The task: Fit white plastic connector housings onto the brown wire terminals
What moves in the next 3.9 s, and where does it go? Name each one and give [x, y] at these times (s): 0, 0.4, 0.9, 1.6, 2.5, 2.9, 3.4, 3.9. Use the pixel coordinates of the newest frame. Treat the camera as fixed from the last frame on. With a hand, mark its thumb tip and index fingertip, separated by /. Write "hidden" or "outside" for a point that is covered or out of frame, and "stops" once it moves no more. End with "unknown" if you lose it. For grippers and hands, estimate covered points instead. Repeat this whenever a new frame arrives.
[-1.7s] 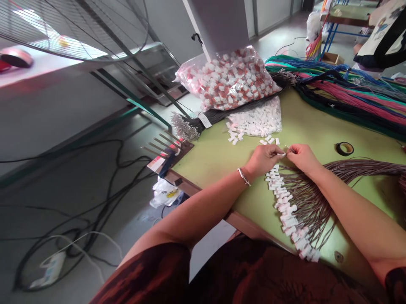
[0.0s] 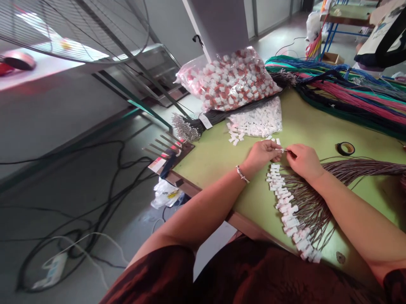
brown wire with metal terminal: [287, 150] [287, 152] [288, 152] [287, 152] [287, 152] [288, 151] [291, 143] [291, 147]
left hand: [283, 153]/[281, 151] [285, 155]/[284, 153] [286, 156]/[283, 154] [284, 156]/[283, 155] [285, 155]/[283, 153] [282, 154]/[281, 153] [276, 150]/[276, 151] [278, 145]/[281, 146]
right hand: [288, 154]/[286, 155] [288, 155]/[288, 160] [289, 155]/[290, 159] [289, 154]/[290, 159] [288, 154]/[289, 159] [288, 154]/[289, 158] [293, 144]/[292, 147] [293, 148]/[292, 151]

